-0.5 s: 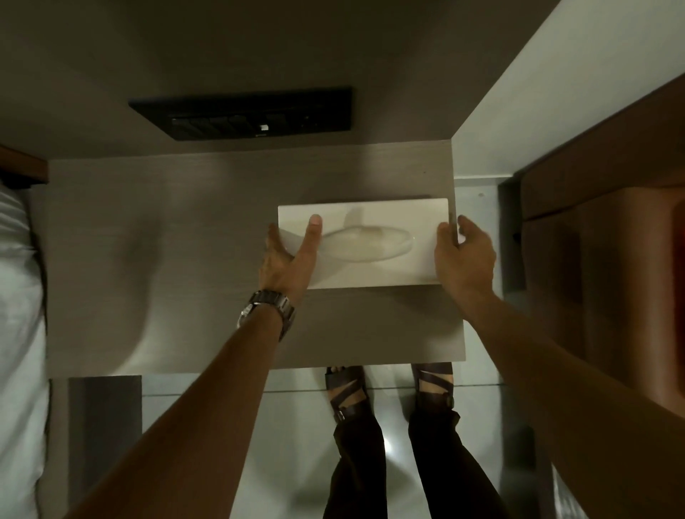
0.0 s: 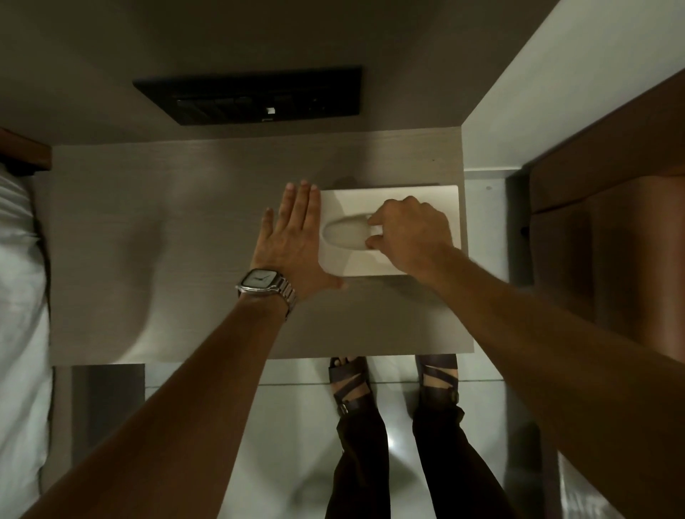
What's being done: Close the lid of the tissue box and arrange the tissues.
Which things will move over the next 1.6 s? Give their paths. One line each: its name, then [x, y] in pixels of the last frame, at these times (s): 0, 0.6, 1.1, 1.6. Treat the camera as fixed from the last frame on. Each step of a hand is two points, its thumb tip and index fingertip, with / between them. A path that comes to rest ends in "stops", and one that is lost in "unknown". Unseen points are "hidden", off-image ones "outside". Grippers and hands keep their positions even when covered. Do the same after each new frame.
left hand: [349, 280]/[309, 186] [349, 278]/[310, 190] [346, 280]/[310, 190] [363, 291]/[312, 187]
right hand: [367, 233]/[378, 212] [369, 228]/[373, 233] [374, 227]/[379, 226] [419, 230]/[424, 213]

